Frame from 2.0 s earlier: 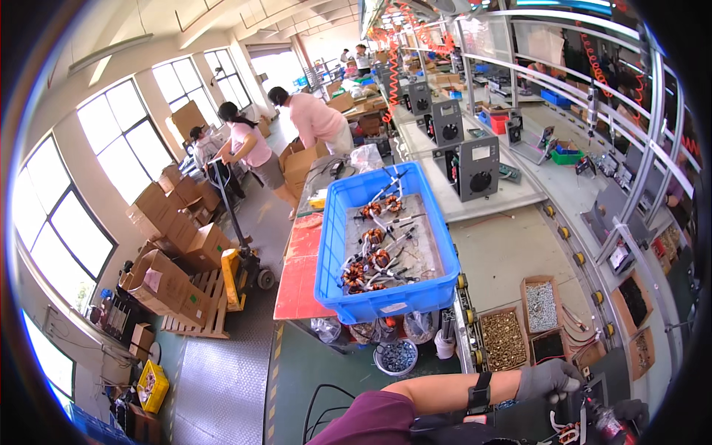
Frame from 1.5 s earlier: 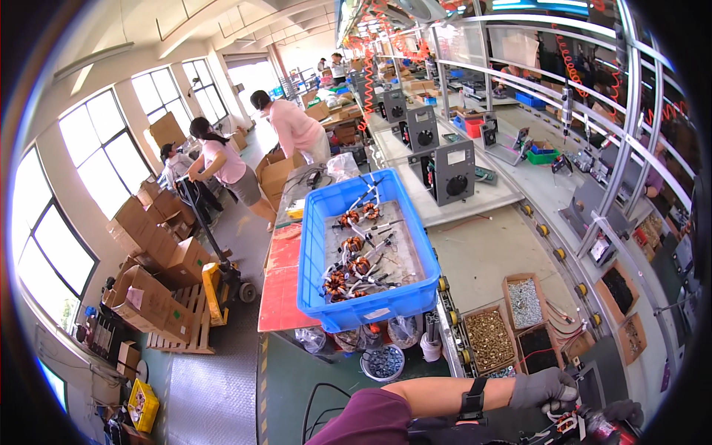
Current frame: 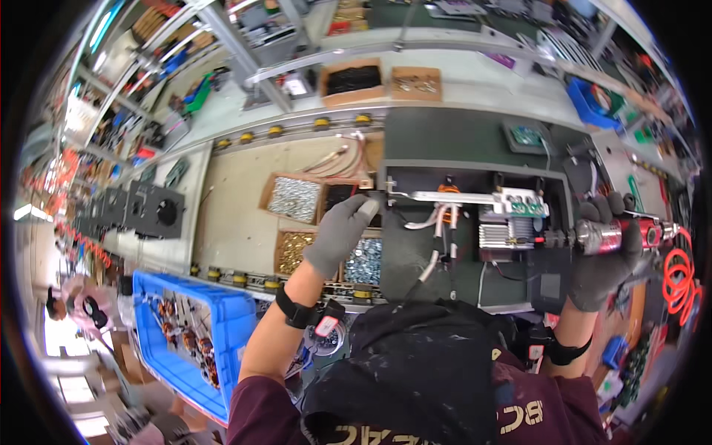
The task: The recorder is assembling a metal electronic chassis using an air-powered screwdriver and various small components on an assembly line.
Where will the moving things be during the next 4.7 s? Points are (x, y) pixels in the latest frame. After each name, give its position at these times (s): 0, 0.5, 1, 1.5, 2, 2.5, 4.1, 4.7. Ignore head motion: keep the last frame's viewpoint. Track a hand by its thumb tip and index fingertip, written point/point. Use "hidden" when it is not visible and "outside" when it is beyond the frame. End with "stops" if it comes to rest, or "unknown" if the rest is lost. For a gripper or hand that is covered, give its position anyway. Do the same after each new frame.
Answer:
red pneumatic screwdriver: (610, 236) (599, 273) (569, 271) (597, 225) (591, 208) (585, 203) (634, 259) (624, 239)
left hand: (386, 200)/(389, 206) (452, 263)/(460, 259) (465, 262)/(472, 256) (498, 235)/(493, 226) (503, 237)/(503, 227) (504, 248)/(506, 233) (488, 272)/(498, 262) (505, 249)/(513, 241)
right hand: (635, 230)/(624, 210) (611, 269)/(606, 245) (559, 268)/(561, 248) (576, 217)/(587, 193) (570, 197)/(577, 178) (552, 198)/(562, 186) (655, 263)/(652, 227) (635, 231)/(626, 210)

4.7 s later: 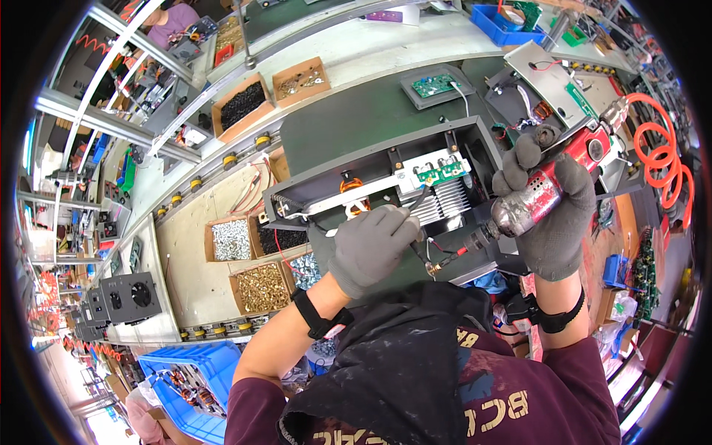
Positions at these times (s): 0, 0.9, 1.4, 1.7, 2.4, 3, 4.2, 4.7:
red pneumatic screwdriver: (553, 180) (525, 139) (518, 138) (505, 143) (628, 240) (602, 318) (265, 255) (257, 241)
dark metal chassis with heatsink and coil: (395, 195) (395, 192) (387, 192) (390, 195) (355, 194) stops
left hand: (410, 235)/(413, 225) (435, 197)/(430, 184) (425, 215)/(434, 193) (427, 215)/(438, 189) (280, 258)/(280, 252) (301, 176)/(303, 177) (298, 255)/(317, 268) (298, 252)/(316, 269)
right hand: (567, 164)/(544, 138) (483, 145)/(492, 117) (477, 151)/(486, 124) (467, 149)/(470, 131) (628, 233)/(621, 212) (617, 310)/(616, 272) (246, 278)/(279, 227) (243, 264)/(269, 214)

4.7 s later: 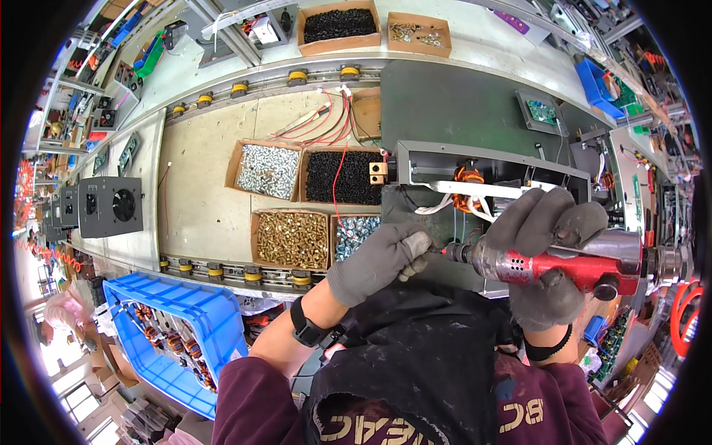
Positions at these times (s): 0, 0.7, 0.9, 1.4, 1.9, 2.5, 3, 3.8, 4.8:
red pneumatic screwdriver: (567, 265) (577, 230) (579, 223) (559, 188) (533, 183) (496, 173) (637, 309) hidden hidden
dark metal chassis with heatsink and coil: (489, 191) (489, 191) (489, 191) (489, 191) (489, 191) (524, 207) (513, 209) (515, 203) (511, 192)
thin red lead wire: hidden (310, 139) (322, 138) (439, 227) (438, 227) (423, 224) (433, 237) (428, 224) (430, 209)
left hand: (431, 236)/(430, 257) (346, 147)/(338, 148) (349, 153)/(343, 154) (454, 212)/(447, 218) (455, 205)/(446, 215) (441, 195)/(433, 207) (429, 185)/(434, 187) (425, 197)/(426, 212) (410, 212)/(359, 146)
right hand: (547, 288)/(562, 230) (571, 242)/(582, 207) (578, 237)/(589, 202) (540, 190)/(552, 152) (483, 176)/(501, 149) (457, 177)/(460, 160) (625, 288)/(642, 272) (630, 221)/(637, 208) (659, 135)/(647, 113)

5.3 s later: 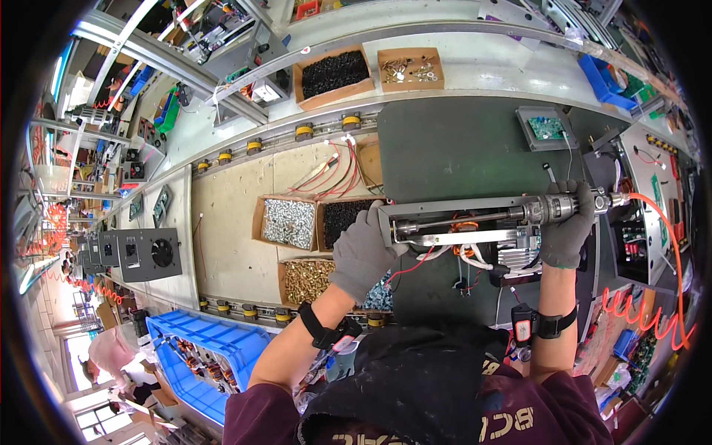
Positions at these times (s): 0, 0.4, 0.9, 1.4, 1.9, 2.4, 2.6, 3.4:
dark metal chassis with heatsink and coil: (478, 243) (481, 242) (500, 242) (512, 244) (522, 257) (566, 375) (590, 295) (606, 306)
left hand: (403, 249)/(374, 205) (402, 249)/(374, 205) (399, 244)/(372, 202) (410, 253)/(380, 209) (403, 250)/(379, 214) (631, 334)/(641, 294) (635, 288)/(630, 260) (589, 375)/(591, 333)

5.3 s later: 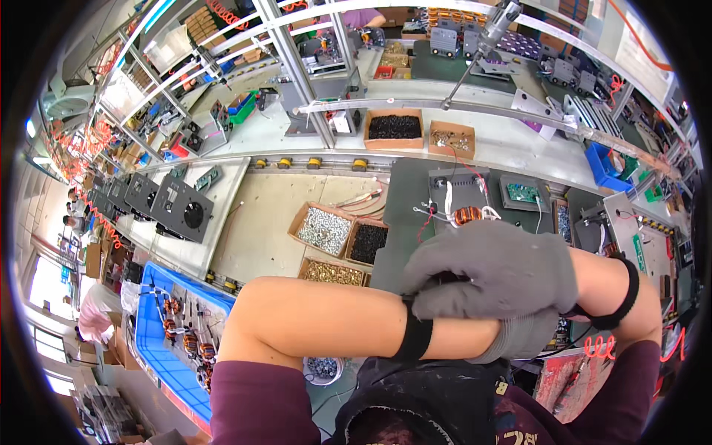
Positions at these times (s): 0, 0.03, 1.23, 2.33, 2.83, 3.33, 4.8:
dark metal chassis with heatsink and coil: (467, 217) (467, 213) (470, 237) (477, 263) (477, 263) (477, 263) hidden
left hand: (558, 336)/(559, 321) (565, 337)/(567, 322) (485, 335)/(486, 323) (399, 150)/(403, 156) (384, 312)/(385, 315) (358, 289)/(353, 285) outside
right hand: (441, 295)/(430, 281) (429, 301)/(419, 290) (416, 278)/(429, 283) (586, 198)/(578, 172) (503, 340)/(508, 321) (351, 405)/(349, 390) (254, 431)/(241, 427)

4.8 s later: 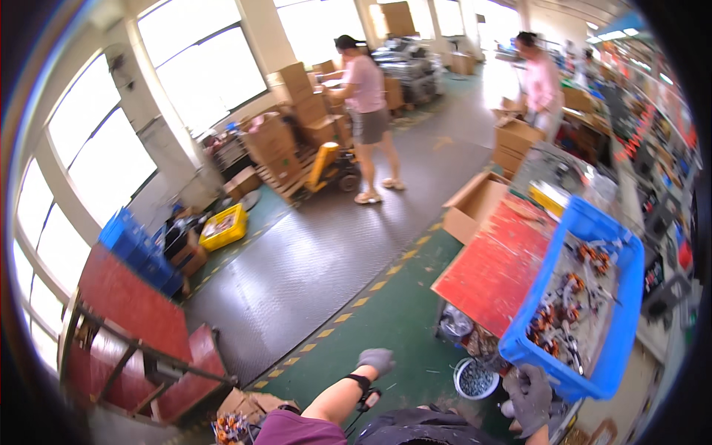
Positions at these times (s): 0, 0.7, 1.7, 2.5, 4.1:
red shelf cart: (133, 339) (133, 339) (113, 332) (130, 332) (160, 333)
left hand: (392, 365)/(388, 363) (310, 435)/(310, 436) outside outside outside
right hand: (516, 386)/(525, 370) (378, 344)/(372, 335) (135, 345)/(131, 347) (145, 319)/(146, 316) (196, 329)/(201, 331)

